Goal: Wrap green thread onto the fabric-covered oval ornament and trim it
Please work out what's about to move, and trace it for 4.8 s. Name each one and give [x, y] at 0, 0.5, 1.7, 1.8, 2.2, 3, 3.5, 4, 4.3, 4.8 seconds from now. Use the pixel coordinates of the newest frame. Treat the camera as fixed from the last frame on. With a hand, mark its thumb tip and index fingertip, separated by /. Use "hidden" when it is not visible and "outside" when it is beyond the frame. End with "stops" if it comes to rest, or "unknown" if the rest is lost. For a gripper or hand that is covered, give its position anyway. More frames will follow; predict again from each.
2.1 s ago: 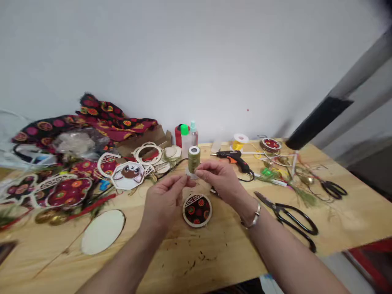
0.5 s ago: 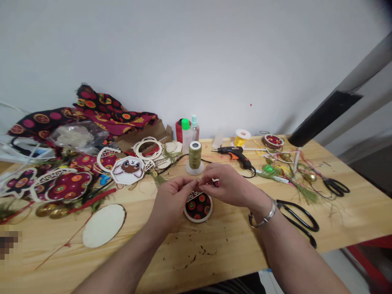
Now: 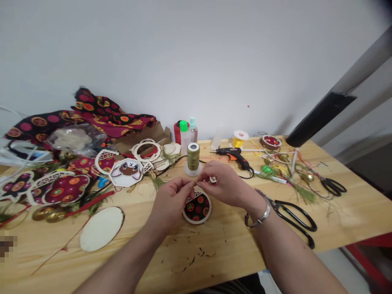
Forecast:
right hand: [200, 183]/[200, 186] [197, 177]/[195, 177] [198, 178]/[198, 183] [198, 178]/[199, 182] [197, 180]/[190, 177] [200, 176]/[198, 182] [201, 174]/[199, 180] [201, 173]/[199, 180] [202, 167]/[198, 174] [194, 183]/[191, 177]

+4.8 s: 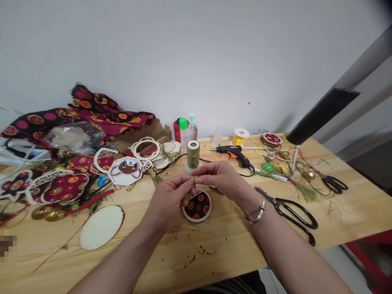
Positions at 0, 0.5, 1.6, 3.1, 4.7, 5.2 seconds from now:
strand of green thread: [194, 177] [194, 179] [195, 179] [181, 174] [159, 177] [162, 184]
left hand: [196, 180]/[198, 185] [197, 181]/[199, 187] [198, 183]/[201, 177] [176, 171]/[175, 174] unknown
right hand: [194, 181]/[191, 176] [194, 179]/[195, 179] [195, 176]/[194, 179] [192, 173]/[183, 177] [193, 174]/[193, 177] [195, 171]/[195, 175]

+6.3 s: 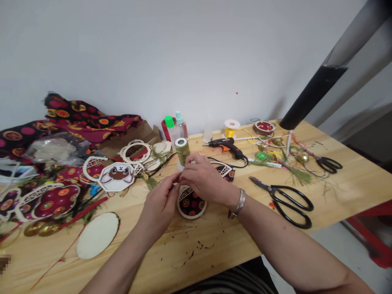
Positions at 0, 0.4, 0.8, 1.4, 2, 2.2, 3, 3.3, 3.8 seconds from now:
strand of green thread: [179, 180] [179, 180] [180, 180] [184, 173] [179, 191] [177, 191] [163, 165] [194, 110] [236, 109]
left hand: [180, 184]/[183, 175] [176, 185]/[180, 182] [177, 185]/[180, 182] [178, 184]/[179, 183] [174, 191]/[176, 191] [169, 196]/[172, 194] [158, 190]/[162, 187] [160, 194]/[165, 190] [158, 212]/[163, 208]
right hand: [179, 180]/[183, 184] [179, 179]/[183, 181] [181, 176]/[183, 178] [190, 159]/[195, 171] [221, 190]/[216, 181] [199, 185]/[186, 170] [182, 122]/[180, 89] [218, 97]/[216, 46] [278, 107]/[306, 24]

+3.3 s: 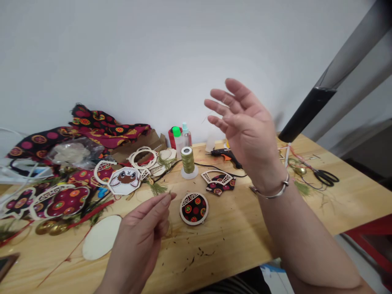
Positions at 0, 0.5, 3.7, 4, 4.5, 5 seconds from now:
large black scissors: [277, 204] [277, 204] [277, 204] [278, 206] [266, 219] [222, 244]
strand of green thread: [203, 125] [238, 127] [184, 214] [184, 215] [184, 217] [184, 219]
left hand: [170, 196]/[172, 194] [167, 213]/[170, 211] [179, 214]/[182, 212] [181, 215]/[184, 215] [181, 216]/[185, 215] [181, 219]/[185, 218]
right hand: [223, 116]/[223, 80] [270, 127]/[285, 77] [280, 226]/[274, 209] [284, 213]/[280, 203] [271, 231]/[262, 221] [224, 275]/[224, 255]

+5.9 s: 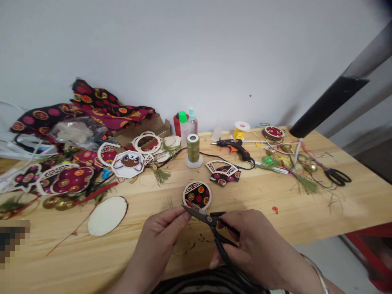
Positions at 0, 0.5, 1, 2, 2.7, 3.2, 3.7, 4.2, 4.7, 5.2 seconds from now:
large black scissors: [220, 231] [221, 231] [221, 230] [255, 220] [270, 197] [276, 198] stops
strand of green thread: [190, 213] [190, 214] [190, 212] [189, 206] [191, 207] [193, 204] [182, 188] [185, 184] [187, 184] [189, 186]
left hand: [195, 213]/[197, 210] [195, 215]/[197, 209] [193, 212]/[196, 207] [185, 207]/[191, 205] [188, 208]/[193, 206] [195, 211]/[202, 204] [184, 181]/[186, 181] [189, 181]/[191, 184] [191, 182]/[194, 183] [192, 183]/[195, 184]
right hand: [214, 253]/[226, 247] [216, 249]/[228, 244] [215, 244]/[228, 243] [247, 234]/[258, 234] [262, 191]/[261, 192] [190, 199]/[185, 200] [183, 190]/[185, 193] [186, 183]/[190, 184] [186, 185]/[183, 174] [187, 191]/[181, 178]

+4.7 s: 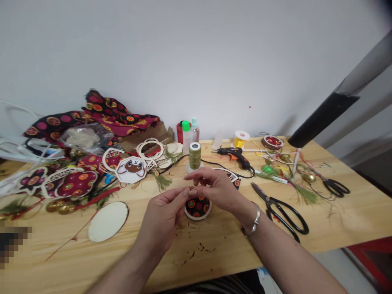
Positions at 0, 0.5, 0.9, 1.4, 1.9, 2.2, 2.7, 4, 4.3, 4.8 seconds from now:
strand of green thread: [189, 191] [191, 193] [190, 193] [186, 189] [171, 210] [170, 209] [184, 185] [183, 191] [183, 191] [186, 184]
left hand: [193, 189]/[196, 190] [193, 191]/[197, 191] [195, 192]/[196, 192] [181, 186]/[183, 188] [173, 185]/[174, 187] [171, 185]/[173, 185] [185, 181]/[186, 178] [185, 182]/[188, 180] stops
right hand: [188, 192]/[185, 182] [189, 198]/[183, 185] [188, 199]/[183, 186] [193, 188]/[192, 192] [188, 222]/[191, 223] [183, 209]/[183, 212] [188, 184]/[192, 192] [183, 192]/[187, 199] [183, 194]/[189, 200] [191, 181]/[192, 184]

